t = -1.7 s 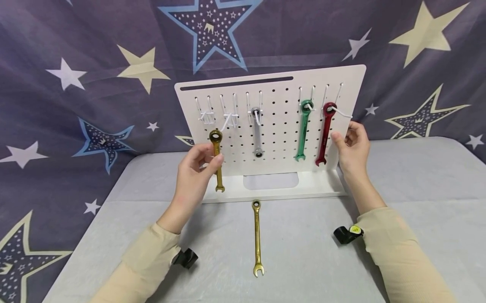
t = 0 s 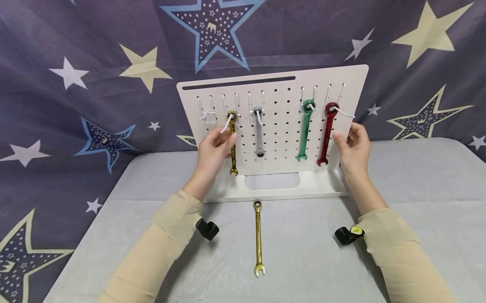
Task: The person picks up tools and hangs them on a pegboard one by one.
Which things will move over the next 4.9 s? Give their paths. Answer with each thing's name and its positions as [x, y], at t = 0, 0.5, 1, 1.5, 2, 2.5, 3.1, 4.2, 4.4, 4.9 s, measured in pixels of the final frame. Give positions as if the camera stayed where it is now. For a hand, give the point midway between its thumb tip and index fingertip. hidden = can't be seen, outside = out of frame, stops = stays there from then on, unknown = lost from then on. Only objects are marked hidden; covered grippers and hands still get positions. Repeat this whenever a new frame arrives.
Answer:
gold combination wrench: [259, 238] [259, 238] [259, 238] [259, 238] [259, 238] [259, 238] [258, 238] [247, 225] stops
left hand: [230, 133] [230, 138] [225, 142] [231, 163] [240, 189] [253, 202] [253, 223] [245, 226] stops

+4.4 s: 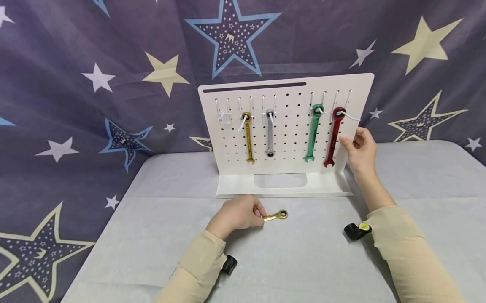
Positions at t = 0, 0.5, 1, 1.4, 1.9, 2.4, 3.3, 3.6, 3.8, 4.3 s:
gold combination wrench: [258, 221] [257, 218] [255, 205] [250, 193] [236, 173] [226, 160] [222, 145] [222, 146] [226, 145] [226, 139]
left hand: [257, 221] [257, 218] [257, 202] [252, 189] [236, 168] [223, 155] [218, 137] [218, 136] [220, 136] [222, 134]

